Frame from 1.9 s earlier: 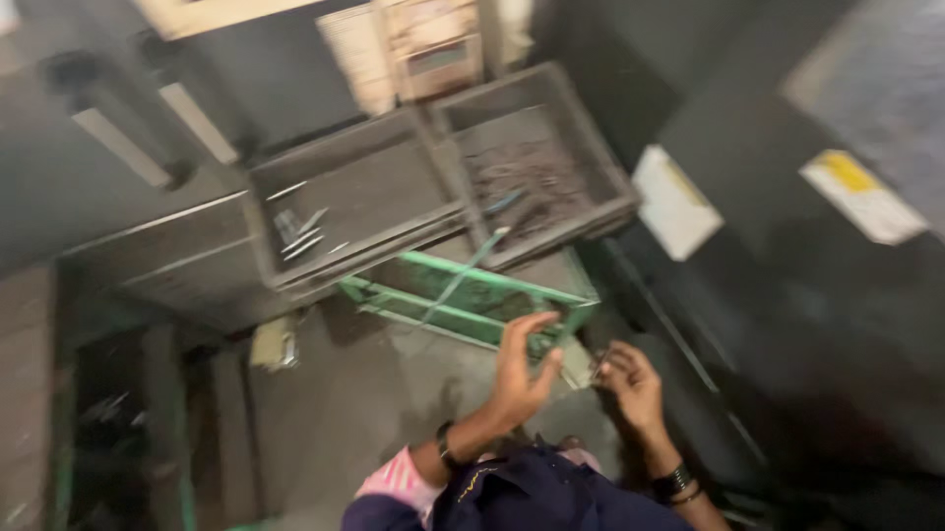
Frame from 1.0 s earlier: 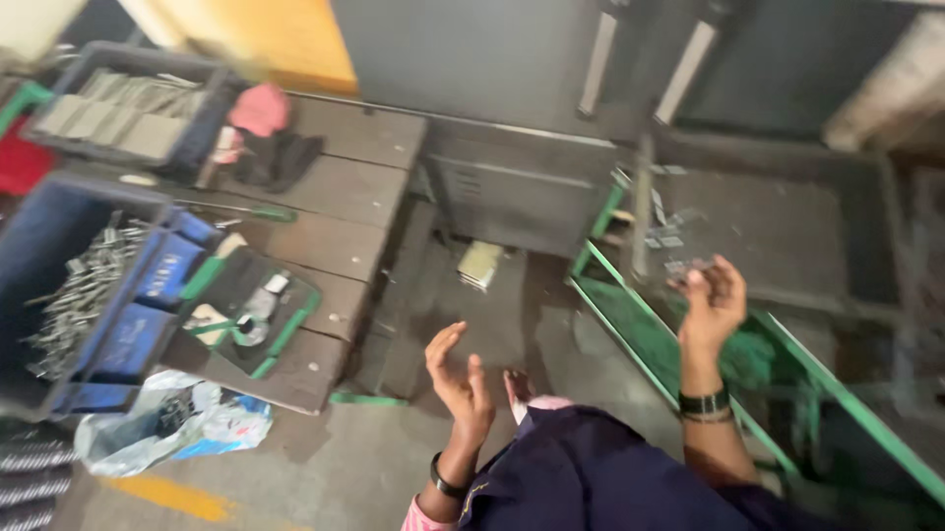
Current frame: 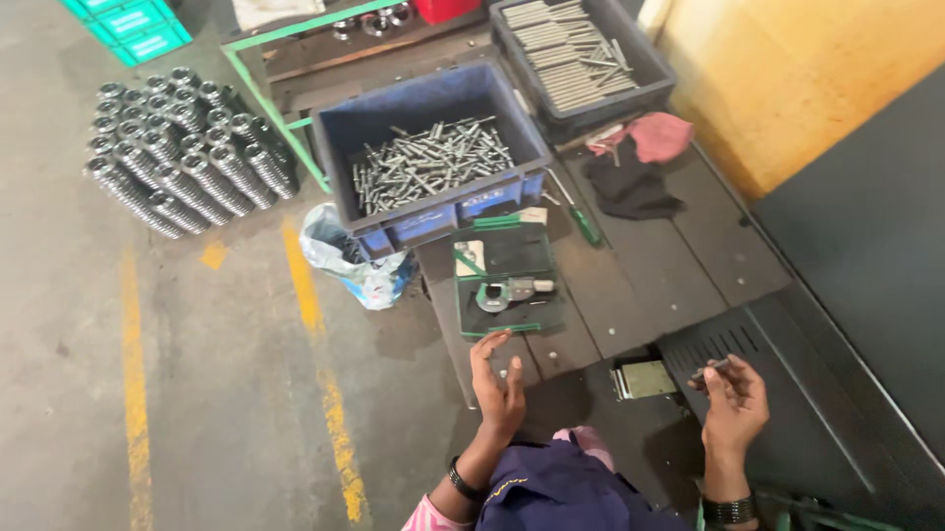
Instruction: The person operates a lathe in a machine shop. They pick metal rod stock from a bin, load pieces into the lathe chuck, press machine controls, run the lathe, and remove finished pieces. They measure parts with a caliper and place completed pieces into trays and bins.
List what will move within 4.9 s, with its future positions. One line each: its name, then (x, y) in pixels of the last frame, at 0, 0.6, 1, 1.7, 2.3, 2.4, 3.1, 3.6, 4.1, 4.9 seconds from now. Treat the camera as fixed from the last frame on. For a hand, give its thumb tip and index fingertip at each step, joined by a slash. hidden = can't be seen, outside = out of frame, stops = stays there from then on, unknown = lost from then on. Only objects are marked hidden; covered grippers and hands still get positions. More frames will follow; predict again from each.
short metal rod: (709, 373) (643, 352) (622, 340) (597, 345) (736, 453) (785, 473) outside (932, 459) (913, 393) (854, 347)
left hand: (516, 356)/(504, 337) (523, 371)/(518, 359) (534, 379)/(529, 363) (550, 391)/(551, 374) (799, 390)/(818, 371) outside outside outside outside (827, 372)/(823, 376)
right hand: (713, 374)/(730, 358) (647, 354)/(661, 338) (627, 341)/(638, 325) (601, 348)/(610, 330) (727, 439)/(749, 434) (779, 458)/(803, 457) (942, 526)/outside (892, 450)/(914, 447) (903, 388)/(922, 377) (848, 353)/(875, 339)

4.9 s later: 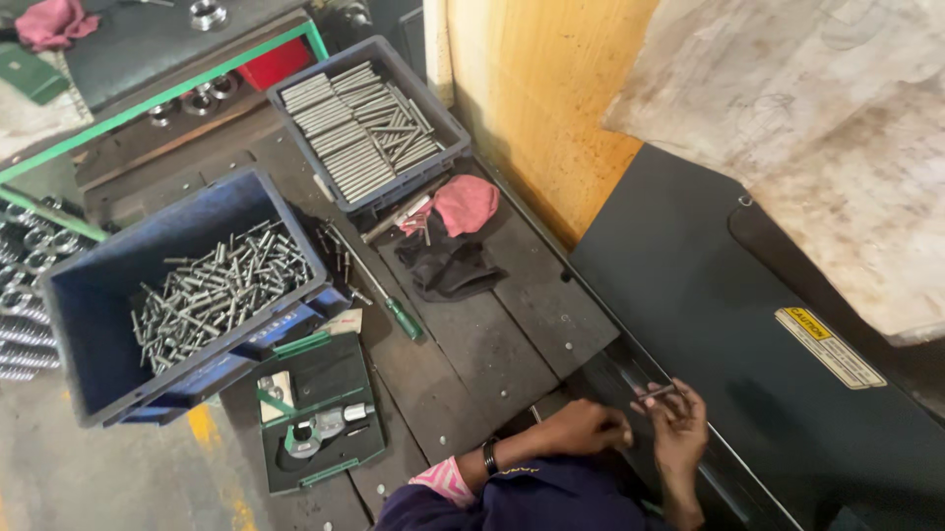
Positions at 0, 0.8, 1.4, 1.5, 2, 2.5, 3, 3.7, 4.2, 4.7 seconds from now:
short metal rod: (657, 392) (644, 402) (646, 407) stops
left hand: (626, 437)/(628, 438) (609, 479)/(613, 489) (619, 488)/(627, 490) (623, 489)/(629, 489) (628, 488)/(635, 490) (627, 492)/(632, 492) (628, 493)/(633, 497) (626, 493)/(631, 493) (621, 492)/(630, 494) (616, 489)/(629, 497)
right hand: (651, 401)/(674, 379) (643, 412)/(663, 389) (646, 415)/(663, 390) (645, 415)/(661, 391) (649, 418)/(666, 393) stops

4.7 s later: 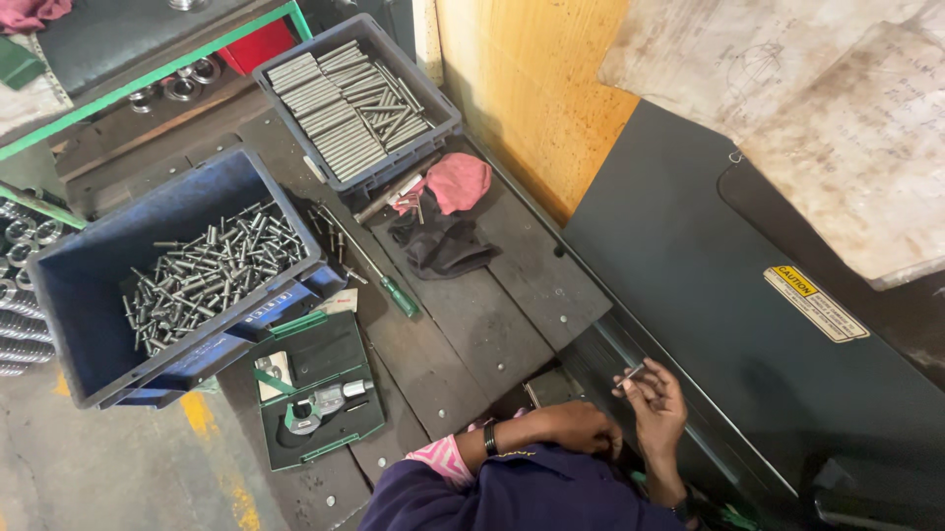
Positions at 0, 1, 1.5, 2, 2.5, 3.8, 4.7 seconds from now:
short metal rod: (631, 375) (634, 374) (635, 372) (635, 370) (634, 372) (628, 417) outside
left hand: (603, 449)/(616, 457) (610, 444)/(621, 451) (614, 443)/(621, 452) (612, 440)/(618, 448) (611, 445)/(618, 447) (348, 177)/(379, 126) (922, 438)/(906, 464)
right hand: (629, 384)/(647, 361) (635, 381)/(650, 357) (636, 380)/(652, 355) (636, 377)/(651, 353) (634, 381)/(655, 356) (624, 423)/(651, 405) outside

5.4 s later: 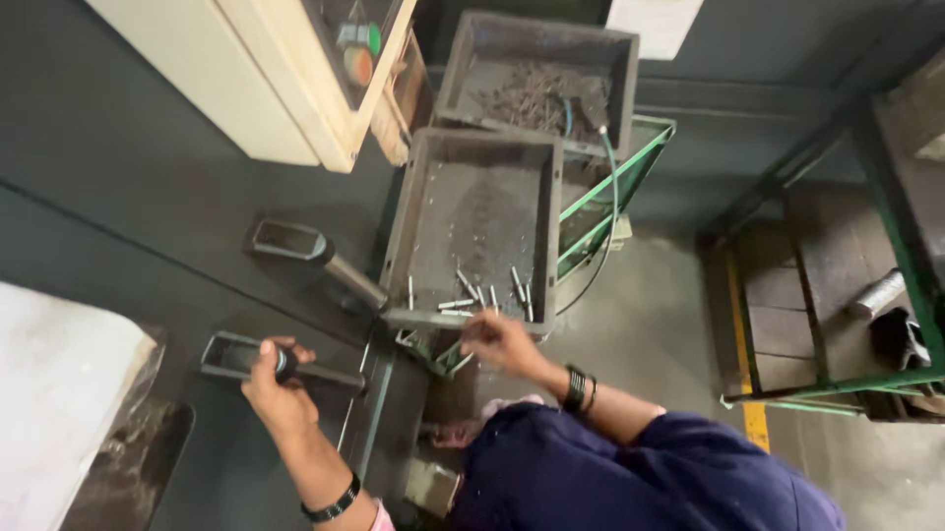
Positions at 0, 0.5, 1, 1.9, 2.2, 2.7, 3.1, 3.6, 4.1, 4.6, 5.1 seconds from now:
short metal rod: (470, 351) (476, 301) (476, 307) (483, 313) (484, 314) (505, 337) (527, 403) (601, 399) (590, 411) hidden hidden
left hand: (264, 347)/(288, 344) (256, 340)/(288, 332) (247, 333)/(284, 326) (249, 331)/(283, 319) (245, 334)/(278, 325) (258, 303)/(282, 281) (354, 390)/(324, 329) (253, 323)/(279, 320) (248, 324)/(277, 325) (231, 321)/(281, 322) (221, 320)/(286, 322)
right hand: (467, 347)/(467, 331) (469, 311)/(470, 290) (471, 313)/(465, 292) (473, 313)/(465, 285) (475, 314)/(465, 287) (496, 342)/(497, 316) (523, 417)/(516, 387) (589, 396)/(584, 365) (580, 412)/(572, 379) (696, 467)/(698, 448) (699, 474)/(700, 453)

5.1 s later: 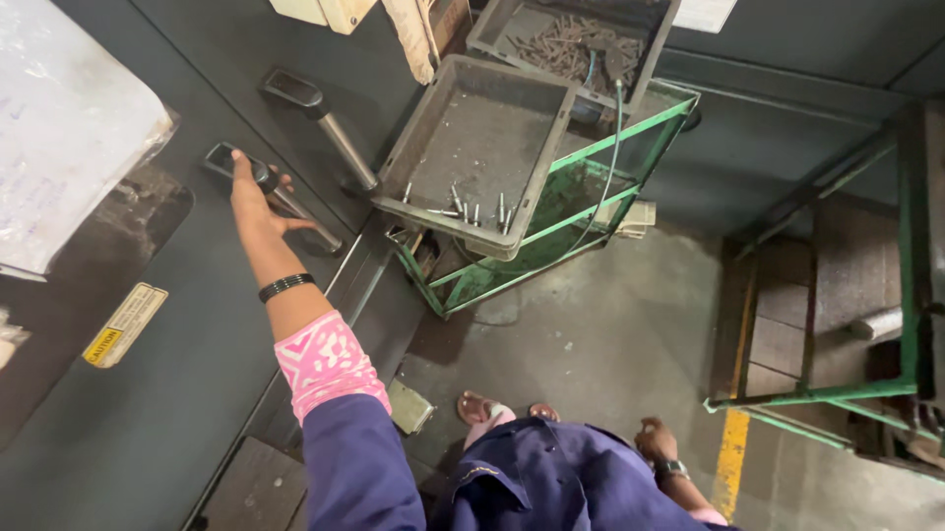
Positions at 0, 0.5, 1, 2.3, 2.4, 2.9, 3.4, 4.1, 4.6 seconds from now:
left hand: (225, 130)/(277, 155) (233, 139)/(274, 159) (230, 145)/(270, 159) (230, 135)/(271, 153) (231, 135)/(272, 152) (278, 134)/(301, 150) (274, 138)/(288, 150) (240, 130)/(282, 150) (239, 126)/(283, 147)
right hand: (624, 416)/(633, 402) (588, 389)/(587, 368) (592, 400)/(594, 377) (612, 399)/(606, 380) (612, 398)/(607, 379) (626, 386)/(622, 378) (636, 393)/(633, 385) (617, 390)/(612, 374) (600, 397)/(602, 375)

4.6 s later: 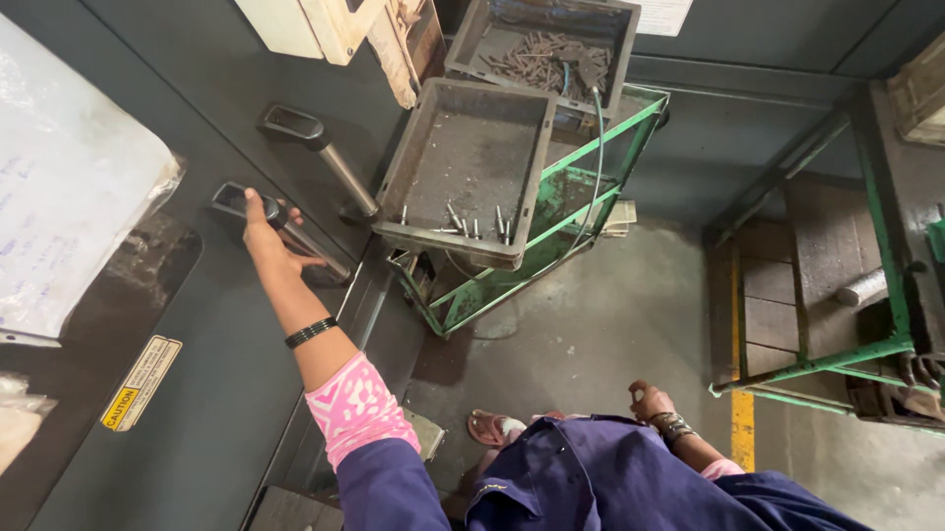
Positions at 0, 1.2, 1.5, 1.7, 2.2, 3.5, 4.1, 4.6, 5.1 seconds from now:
dark metal rod blank: hidden hidden hidden hidden hidden hidden (587, 64) (760, 77) (811, 54)
left hand: (240, 177)/(283, 193) (238, 184)/(280, 196) (236, 186)/(278, 198) (238, 189)/(278, 202) (235, 197)/(269, 206) unknown
right hand: (617, 402)/(615, 379) (624, 396)/(622, 377) (625, 380)/(624, 364) (605, 320)/(608, 302) (578, 103)/(590, 90) (610, 62)/(607, 60) (591, 74)/(582, 65) (749, 78)/(750, 77) (818, 51)/(819, 45)

